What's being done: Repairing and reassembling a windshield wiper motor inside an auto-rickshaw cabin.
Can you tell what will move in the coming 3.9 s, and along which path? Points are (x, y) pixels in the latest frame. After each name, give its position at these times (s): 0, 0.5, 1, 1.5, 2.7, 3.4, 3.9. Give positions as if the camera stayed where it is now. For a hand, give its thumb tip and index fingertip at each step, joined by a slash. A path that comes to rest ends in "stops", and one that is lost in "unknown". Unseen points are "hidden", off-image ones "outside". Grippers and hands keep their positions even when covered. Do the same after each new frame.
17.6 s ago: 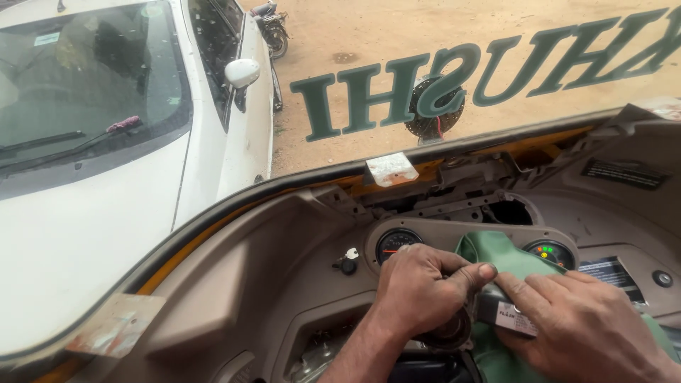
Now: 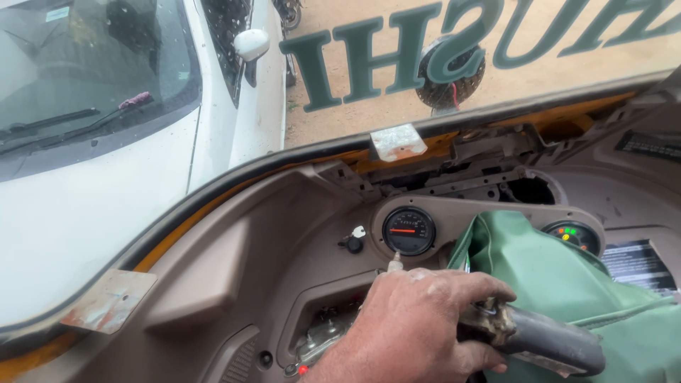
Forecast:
black and metal wiper motor: (505, 328) (512, 338) (500, 330) (495, 332) stops
green-handled screwdriver: hidden hidden (629, 270) (596, 251) (556, 248) (574, 253) (520, 224)
left hand: (499, 376)/(506, 299) outside/(508, 308) (503, 382)/(495, 304) (499, 382)/(490, 309) outside/(480, 306) outside/(481, 303) outside/(481, 298)

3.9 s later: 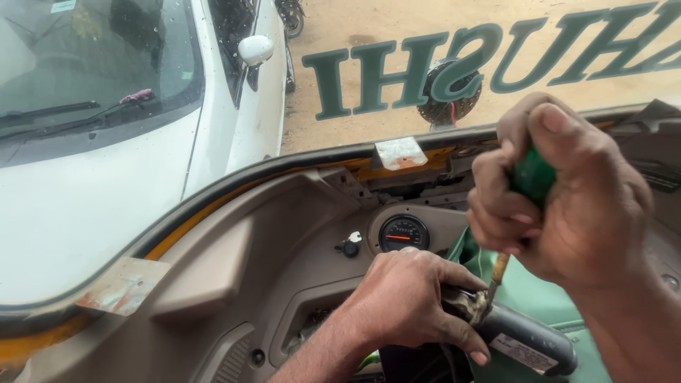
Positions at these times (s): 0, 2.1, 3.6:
black and metal wiper motor: (485, 319) (493, 331) (456, 349)
left hand: (482, 368)/(475, 291) (477, 381)/(485, 307) outside/(438, 336)

